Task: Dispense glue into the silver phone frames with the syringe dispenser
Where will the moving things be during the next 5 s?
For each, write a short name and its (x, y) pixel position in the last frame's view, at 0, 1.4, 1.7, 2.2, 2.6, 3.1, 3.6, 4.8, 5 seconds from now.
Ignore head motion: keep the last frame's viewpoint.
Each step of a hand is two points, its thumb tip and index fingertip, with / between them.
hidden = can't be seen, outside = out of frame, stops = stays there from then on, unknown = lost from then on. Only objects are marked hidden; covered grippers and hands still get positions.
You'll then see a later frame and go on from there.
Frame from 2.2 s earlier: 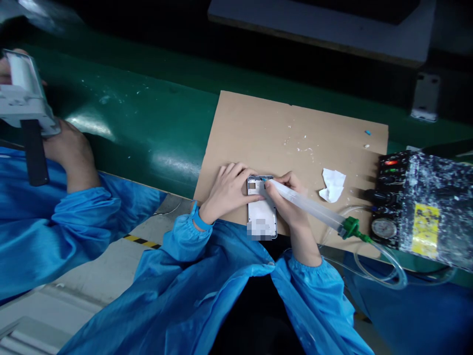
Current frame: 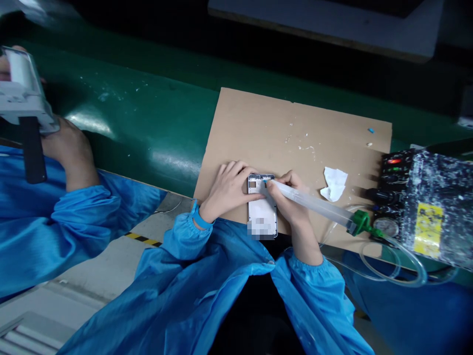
silver phone frame: (262, 207) (261, 206) (262, 205) (262, 206) (261, 206) (262, 206) (261, 205) (243, 106) (247, 54)
glue syringe with green cap and hose: (315, 204) (309, 204) (308, 204) (306, 203) (306, 203) (306, 204) (306, 204) (333, 218) (344, 224)
left hand: (265, 195)/(256, 176) (264, 194)/(257, 176) (264, 194)/(256, 176) (263, 194)/(256, 176) (263, 194)/(256, 175) (263, 194)/(256, 176) (263, 194)/(256, 175) (248, 103)/(236, 76) (258, 118)/(255, 101)
right hand: (269, 182)/(279, 189) (266, 182)/(273, 189) (266, 182)/(272, 188) (266, 181)/(271, 187) (265, 181)/(272, 187) (265, 180)/(270, 186) (264, 181)/(271, 187) (298, 176)/(297, 184) (310, 180)/(308, 189)

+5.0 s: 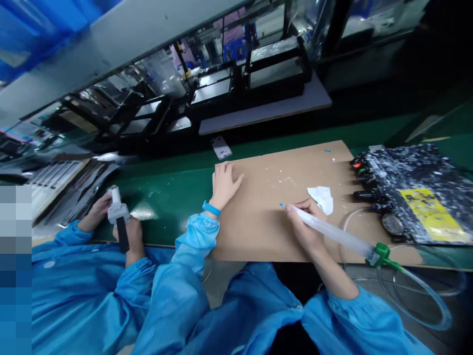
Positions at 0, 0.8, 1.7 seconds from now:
glue syringe with green cap and hose: (333, 233) (410, 242) (430, 240)
left hand: (241, 174)/(235, 166) (321, 225)/(319, 224) (319, 215)/(315, 214)
right hand: (285, 205)/(293, 212) (345, 214)/(354, 224) (351, 213)/(360, 222)

